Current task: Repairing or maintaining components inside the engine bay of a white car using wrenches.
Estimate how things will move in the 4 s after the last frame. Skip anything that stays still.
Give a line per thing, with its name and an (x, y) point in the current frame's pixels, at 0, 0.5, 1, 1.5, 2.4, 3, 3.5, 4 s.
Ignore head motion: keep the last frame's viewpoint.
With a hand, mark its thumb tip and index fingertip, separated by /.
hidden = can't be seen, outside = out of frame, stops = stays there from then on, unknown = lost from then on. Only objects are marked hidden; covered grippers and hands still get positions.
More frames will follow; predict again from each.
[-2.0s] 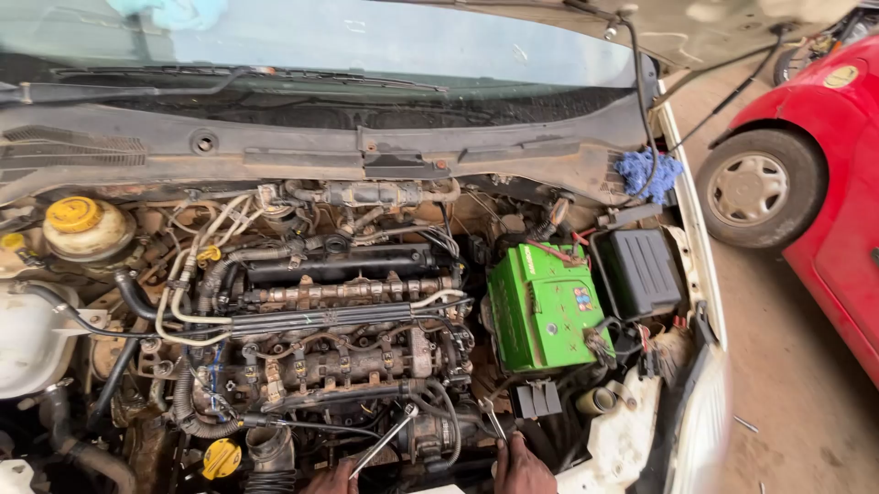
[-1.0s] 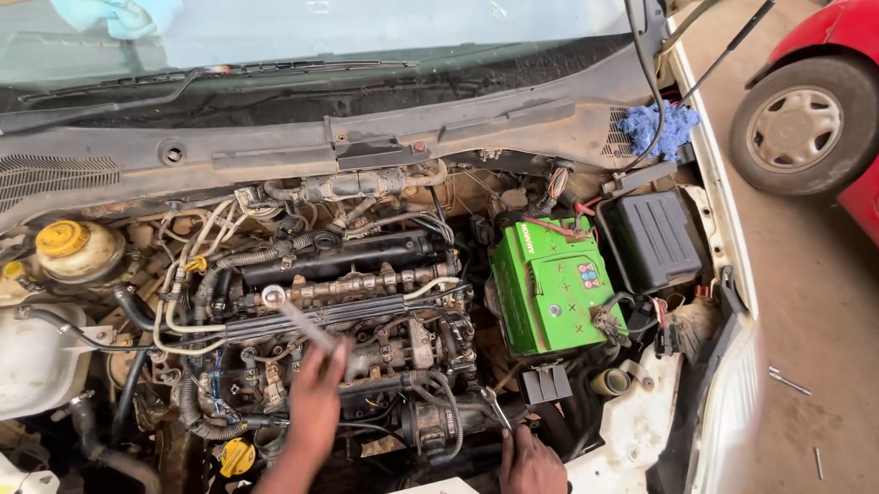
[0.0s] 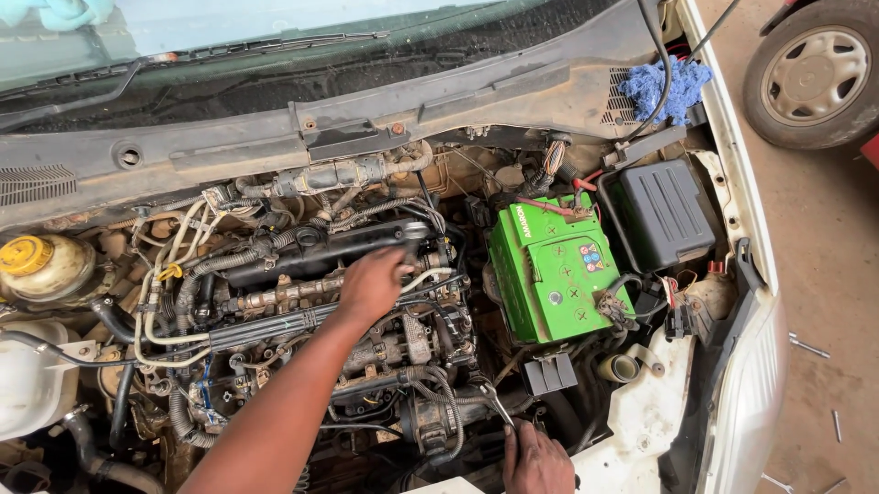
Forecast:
longer silver combination wrench: (408, 250) (421, 263) (344, 259) (367, 254) (402, 240) (296, 297) (339, 452) (339, 448)
left hand: (399, 268)/(409, 262) (404, 276)/(415, 267) (370, 270)/(371, 262) (384, 273)/(389, 269) (395, 266)/(399, 255) (315, 317)/(327, 316) (315, 477)/(315, 462) (318, 475)/(312, 467)

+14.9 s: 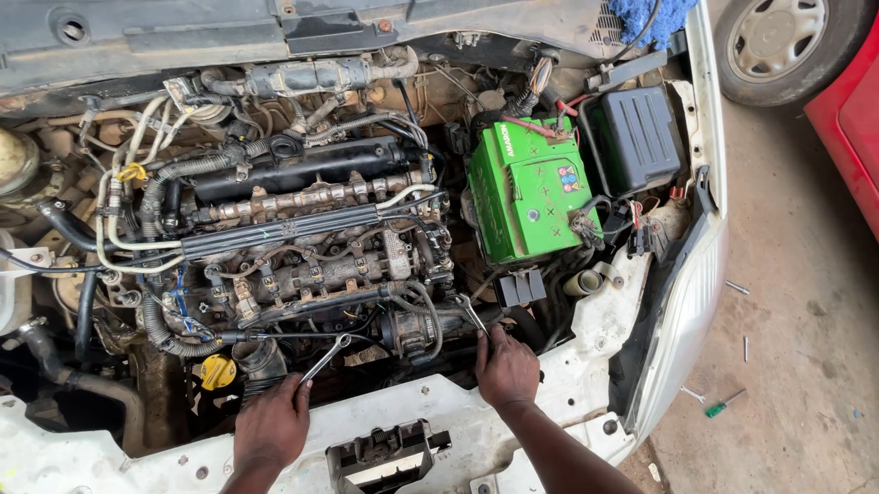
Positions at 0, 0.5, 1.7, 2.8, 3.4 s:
shorter silver open-ended wrench: (474, 316) (474, 314) (475, 314) hidden (497, 291)

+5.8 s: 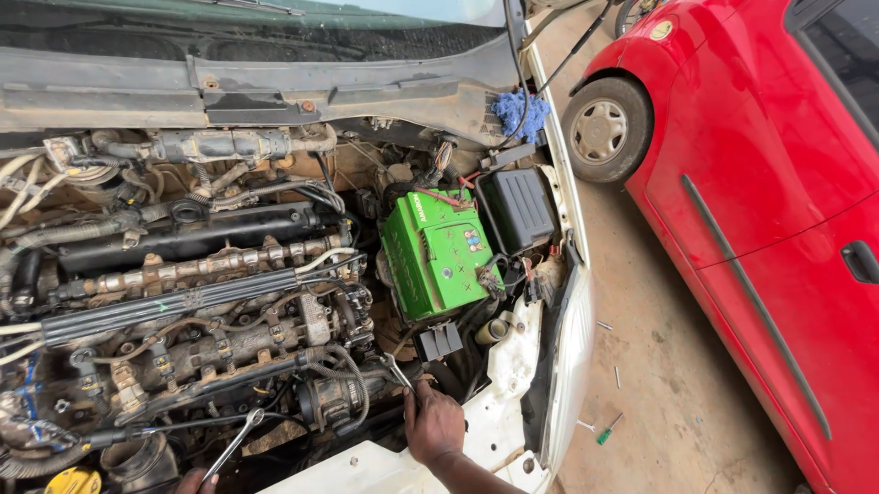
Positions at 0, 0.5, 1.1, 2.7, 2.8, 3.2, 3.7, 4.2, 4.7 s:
longer silver combination wrench: (228, 450) (223, 450) (221, 451) hidden hidden hidden (219, 457) (249, 436) (250, 435)
shorter silver open-ended wrench: (400, 375) (392, 376) (393, 376) (512, 213) (496, 200) (476, 200) (530, 245) (520, 277) (513, 301)
left hand: (215, 463)/(211, 461) (197, 485)/(185, 476) (195, 482)/(185, 476) unknown
right hand: (410, 390)/(417, 398) (400, 393)/(409, 399) (399, 392)/(408, 399) (513, 226)/(510, 218) (503, 216)/(498, 207) (480, 217)/(485, 212) (519, 265)/(515, 253) (516, 289)/(522, 284) (503, 307)/(520, 292)

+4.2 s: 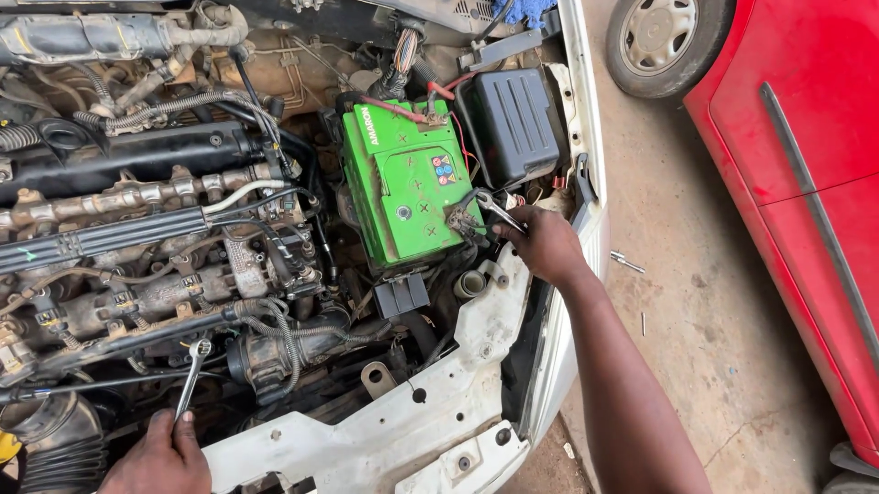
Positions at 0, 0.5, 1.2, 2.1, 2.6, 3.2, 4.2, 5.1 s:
longer silver combination wrench: (188, 387) (188, 387) (194, 382) (195, 378) (198, 376) (184, 374) (155, 401) (201, 384)
shorter silver open-ended wrench: (503, 214) (493, 246) (486, 238) hidden hidden (416, 377) (425, 376) (392, 373)
left hand: (184, 418)/(168, 418) (182, 418)/(169, 425) (187, 416)/(178, 426) (185, 413)/(178, 420) (188, 408)/(181, 414) (184, 405)/(171, 409) (160, 428)/(146, 438) (187, 411)/(178, 424)
right hand: (494, 231)/(507, 224) (477, 253)/(504, 234) (471, 255)/(486, 239) (437, 262)/(438, 257) (442, 271)/(437, 267) (404, 339)/(403, 335) (405, 341)/(422, 351) (384, 334)/(386, 336)

